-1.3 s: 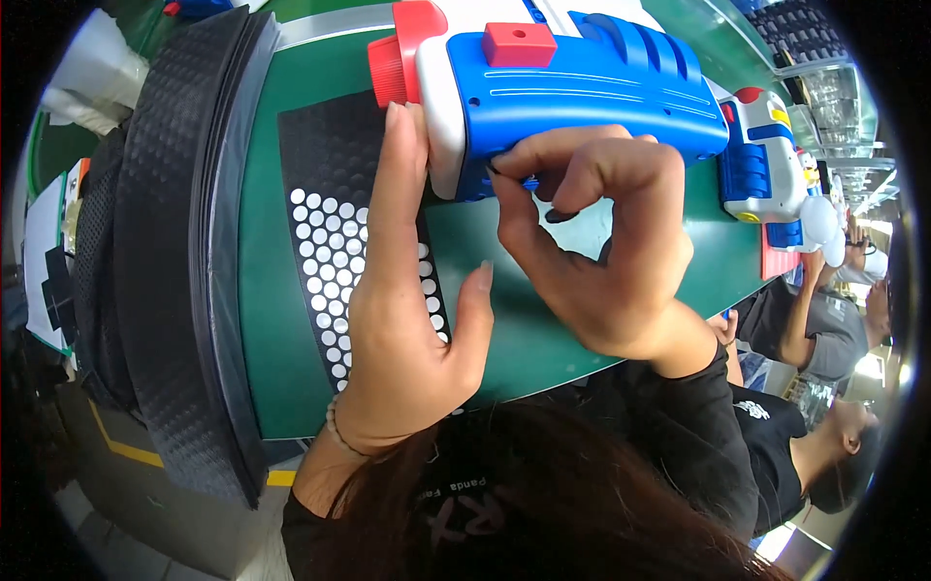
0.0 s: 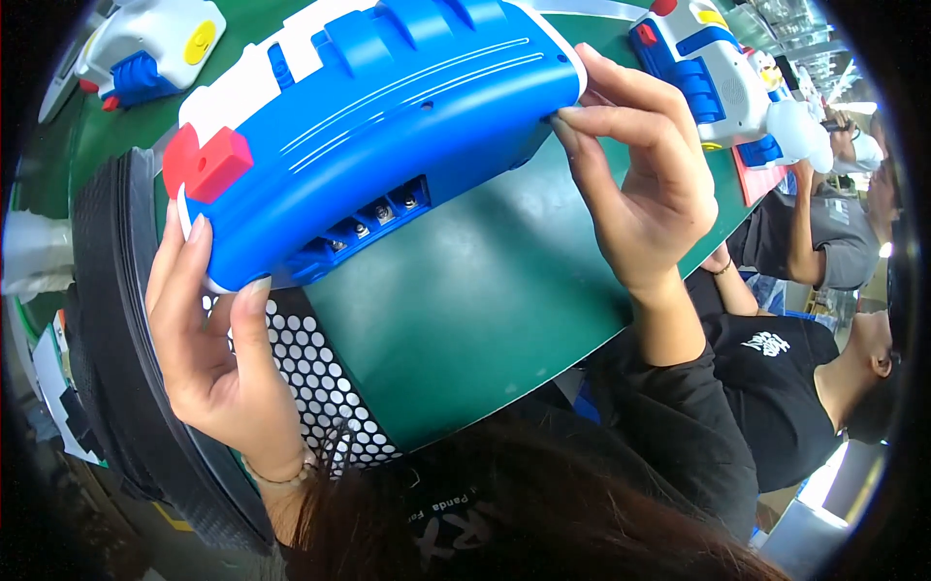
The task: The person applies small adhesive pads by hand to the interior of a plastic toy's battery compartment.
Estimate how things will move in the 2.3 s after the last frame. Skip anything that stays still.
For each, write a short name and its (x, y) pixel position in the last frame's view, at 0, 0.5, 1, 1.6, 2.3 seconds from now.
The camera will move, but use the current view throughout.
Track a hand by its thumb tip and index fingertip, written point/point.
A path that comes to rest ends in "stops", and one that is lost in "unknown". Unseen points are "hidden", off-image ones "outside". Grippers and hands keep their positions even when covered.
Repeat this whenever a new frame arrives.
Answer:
large blue, white and red plastic toy: (381, 145) (340, 158) stops
black sheet of white adhesive dots: (313, 375) (313, 375) (258, 398) (253, 424) (262, 396)
small round adhesive pad: hidden hidden hidden (282, 400) (323, 415)
left hand: (247, 277)/(190, 220) (257, 349)/(173, 332) (259, 424)/(241, 370) (261, 461)/(276, 386) (250, 417)/(243, 365)
right hand: (566, 130)/(580, 106) (560, 227)/(594, 168) (343, 415)/(305, 324) (348, 439)/(284, 426) (353, 392)/(316, 413)

